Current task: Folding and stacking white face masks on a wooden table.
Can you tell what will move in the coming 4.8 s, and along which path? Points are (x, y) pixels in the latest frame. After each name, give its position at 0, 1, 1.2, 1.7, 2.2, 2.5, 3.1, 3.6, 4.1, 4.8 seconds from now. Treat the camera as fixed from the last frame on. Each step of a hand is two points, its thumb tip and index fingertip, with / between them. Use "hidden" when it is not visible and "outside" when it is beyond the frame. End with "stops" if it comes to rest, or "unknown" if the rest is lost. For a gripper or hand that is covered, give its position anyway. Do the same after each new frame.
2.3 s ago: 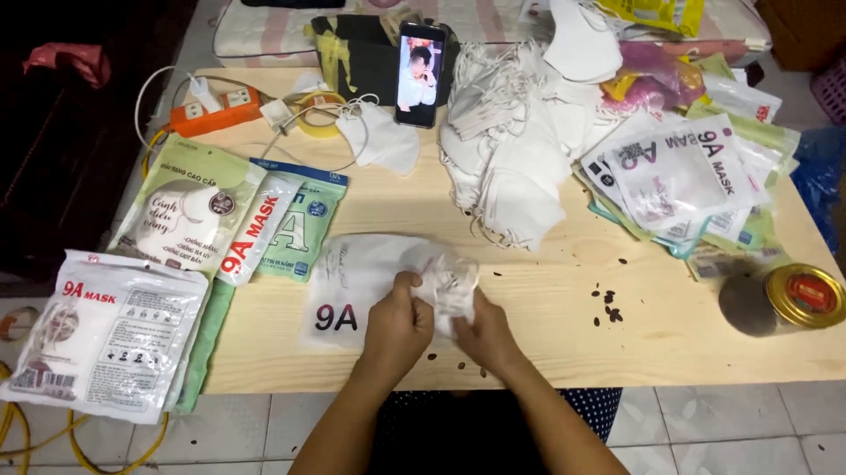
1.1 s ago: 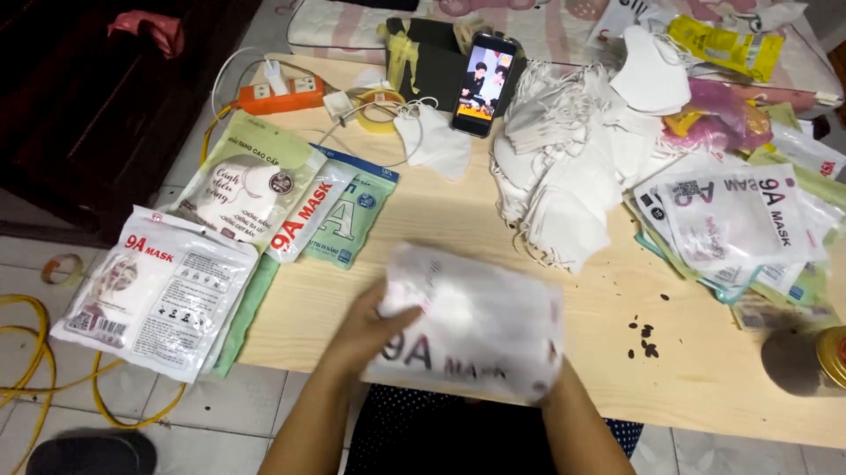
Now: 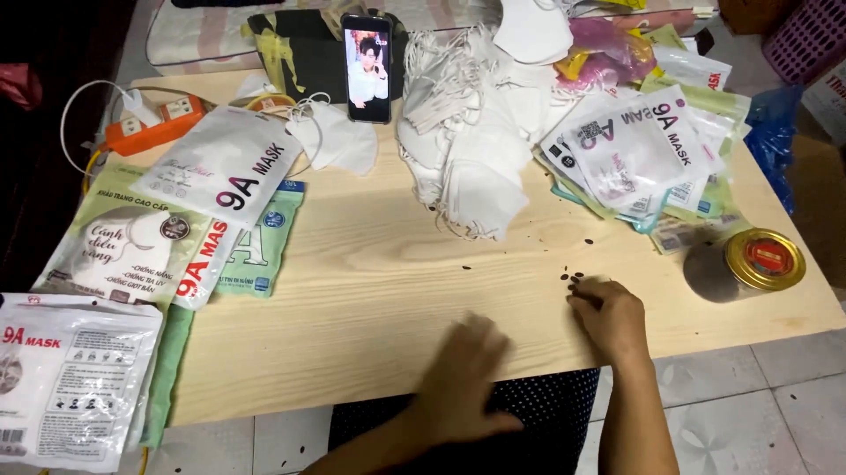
stack of folded white face masks: hidden hidden hidden (483, 191) (438, 231) (427, 240) (425, 233) (422, 230) (408, 225) (421, 237)
white folded face mask: hidden hidden hidden hidden hidden hidden (471, 186) (471, 190) (456, 209) hidden
left hand: (517, 428)/(506, 343) (399, 206)/(411, 198) (390, 204)/(402, 195) (390, 202)/(403, 194) (392, 202)/(408, 196) (402, 211)/(409, 203) (393, 208)/(403, 196) (388, 207)/(396, 197) (385, 204)/(393, 197) (401, 207)/(410, 200)
right hand: (573, 299)/(574, 287) (408, 418)/(411, 406) (451, 238)/(447, 219) (477, 198)/(497, 170) (454, 207)/(458, 196) (453, 199)/(456, 191) (466, 202)/(495, 171) (481, 192)/(492, 178) (479, 190)/(482, 181) (440, 210)/(440, 202)

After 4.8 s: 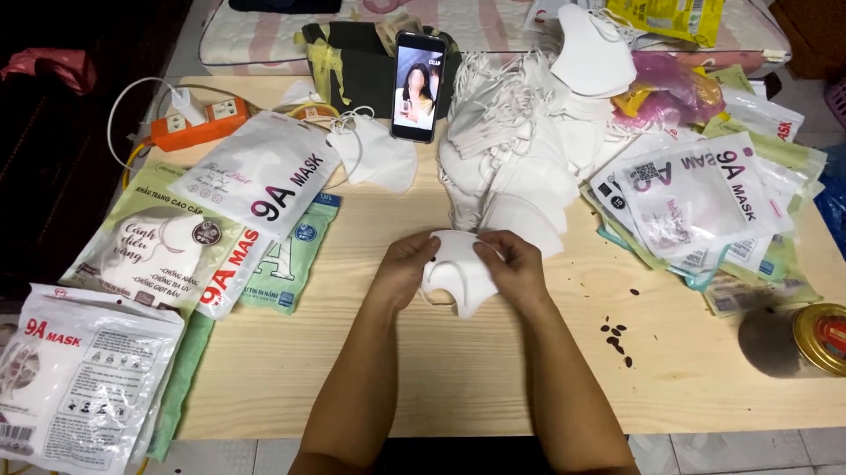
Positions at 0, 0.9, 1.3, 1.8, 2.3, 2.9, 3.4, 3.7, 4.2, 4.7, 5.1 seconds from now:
white folded face mask: (522, 222) (514, 228) (538, 219) (475, 269) hidden hidden hidden hidden hidden hidden hidden
white folded face mask: hidden hidden hidden hidden (524, 226) (507, 231) (535, 226) (472, 272) hidden hidden hidden
right hand: (480, 244)/(481, 235) (522, 238)/(542, 223) (580, 217)/(588, 218) (491, 244)/(496, 234) (480, 245)/(482, 236) (526, 233)/(541, 219) (567, 219)/(578, 213) (488, 246)/(494, 235) (485, 248)/(488, 240) (511, 240)/(513, 234) (482, 256)/(483, 247)

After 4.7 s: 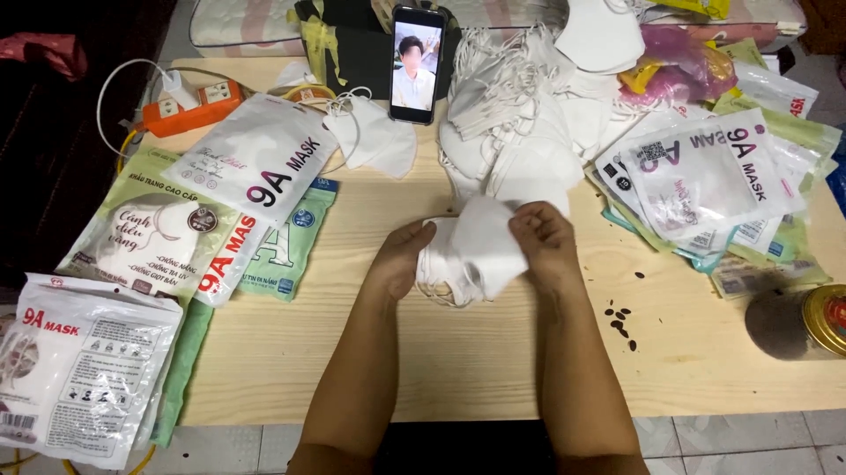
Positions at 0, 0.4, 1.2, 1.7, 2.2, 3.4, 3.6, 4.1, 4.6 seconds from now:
stack of folded white face masks: (447, 264) (459, 264) (465, 268) (464, 266) (461, 252) (466, 263) (466, 263) (463, 262) (446, 259)
white folded face mask: hidden (535, 182) (532, 183) (533, 191) (469, 247) hidden hidden hidden hidden
white folded face mask: hidden hidden hidden hidden (530, 178) (523, 188) (517, 193) (528, 212) (493, 237)
right hand: (512, 222)/(514, 216) (482, 239)/(483, 230) (525, 212)/(571, 178) (564, 200)/(569, 198) (494, 231)/(496, 227) (533, 207)/(564, 183) (543, 203)/(557, 193) (560, 217)/(567, 207) (533, 220)/(538, 211)

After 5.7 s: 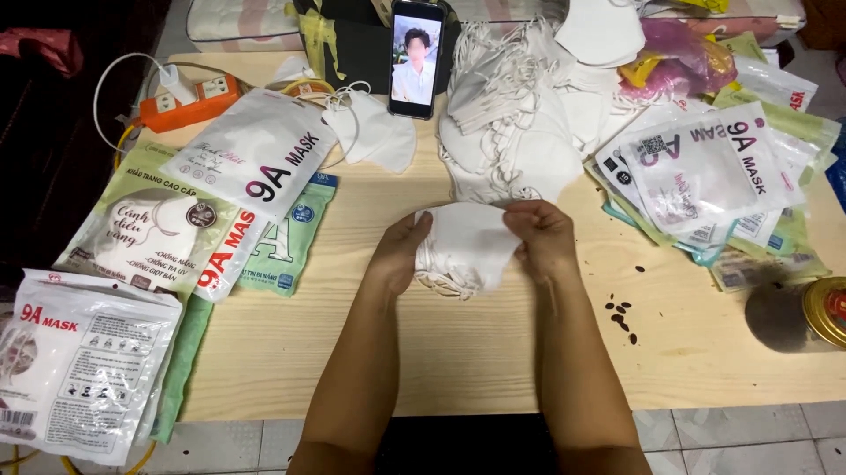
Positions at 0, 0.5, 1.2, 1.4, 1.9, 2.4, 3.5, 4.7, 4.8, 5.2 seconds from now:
stack of folded white face masks: (465, 247) (464, 296) (461, 294) (459, 295) (418, 271) (430, 243) (436, 242) (457, 264) stops
bundle of white face masks with ear loops: hidden (504, 177) (488, 169) (503, 196) (542, 200) (530, 222) (520, 237) stops
left hand: (433, 214)/(439, 208) (442, 262)/(452, 241) (436, 261)/(450, 242) (437, 260)/(453, 241) (392, 242)/(403, 216) (401, 220)/(404, 202) (413, 219)/(410, 203) (444, 231)/(447, 226) stops
right hand: (508, 214)/(512, 205) (483, 213)/(489, 200) (484, 181)/(493, 166) (517, 190)/(524, 180) (570, 195)/(579, 182) (568, 232)/(596, 213) (519, 215)/(517, 193) (517, 220)/(515, 209) (534, 220)/(531, 196) (539, 228)/(540, 203)

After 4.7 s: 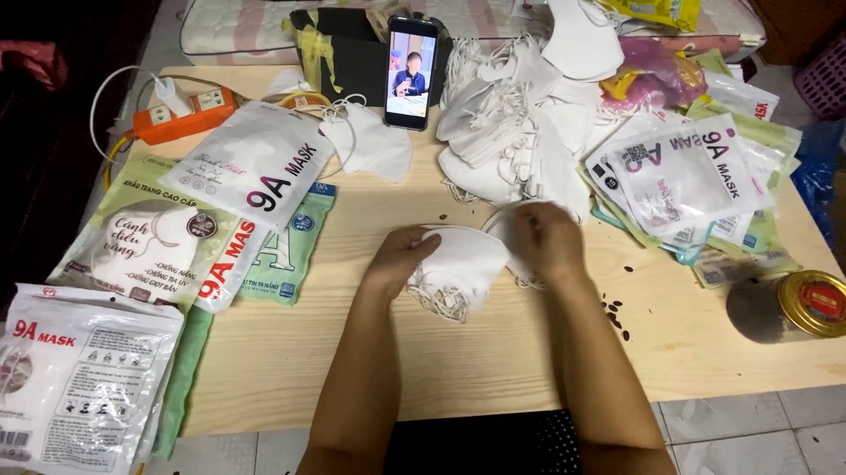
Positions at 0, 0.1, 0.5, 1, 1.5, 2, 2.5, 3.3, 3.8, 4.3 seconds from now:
stack of folded white face masks: (456, 268) (451, 265) (454, 269) (459, 258) (466, 259) (460, 257) (467, 255) (366, 227) (384, 223) (455, 260)
bundle of white face masks with ear loops: (516, 244) (516, 244) (516, 244) (528, 231) hidden hidden hidden (447, 276) (464, 280) (523, 235)
left hand: (443, 235)/(445, 231) (441, 234)/(443, 230) (444, 236)/(446, 232) (424, 221)/(427, 208) (422, 218)/(438, 214) (436, 223)/(449, 222) (428, 217)/(438, 211) (356, 214)/(368, 194) (365, 209)/(375, 199) (433, 226)/(437, 218)
right hand: (512, 223)/(510, 213) (528, 224)/(525, 201) (532, 231)/(531, 208) (546, 211)/(558, 205) (500, 227)/(511, 216) (492, 225)/(497, 215) (510, 226)/(512, 220) (460, 254)/(470, 223) (461, 268)/(460, 233) (548, 220)/(549, 210)

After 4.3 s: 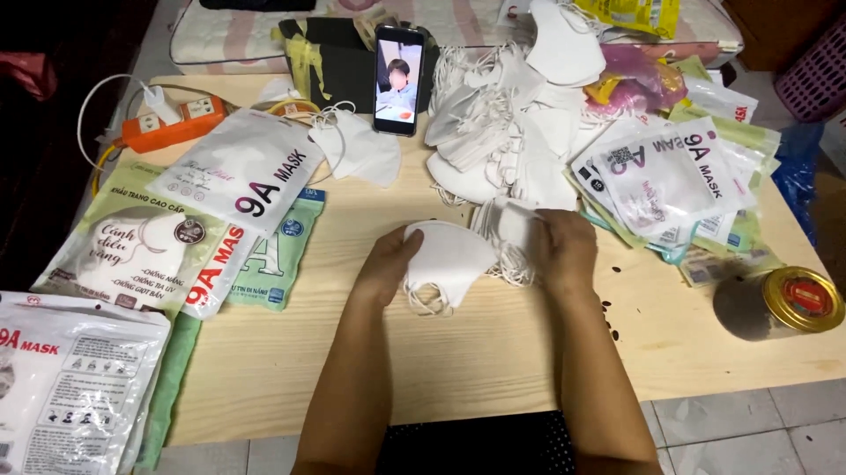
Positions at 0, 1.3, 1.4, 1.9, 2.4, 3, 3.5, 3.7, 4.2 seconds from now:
white folded face mask: hidden hidden hidden hidden hidden (516, 226) (522, 219) (522, 220) (450, 263)
left hand: (423, 230)/(427, 222) (430, 245)/(442, 241) (427, 244)/(439, 240) (423, 242)/(435, 237) (424, 241)/(431, 234) (425, 236)/(433, 235) (424, 232)/(432, 229) (423, 232)/(432, 229) (429, 235)/(439, 230)
right hand: (537, 224)/(538, 213) (601, 328)/(606, 306) (604, 322)/(600, 311) (608, 320)/(601, 300) outside (520, 234)/(547, 214) (543, 219)/(557, 214) (525, 216)/(538, 214) (454, 253)/(462, 248)

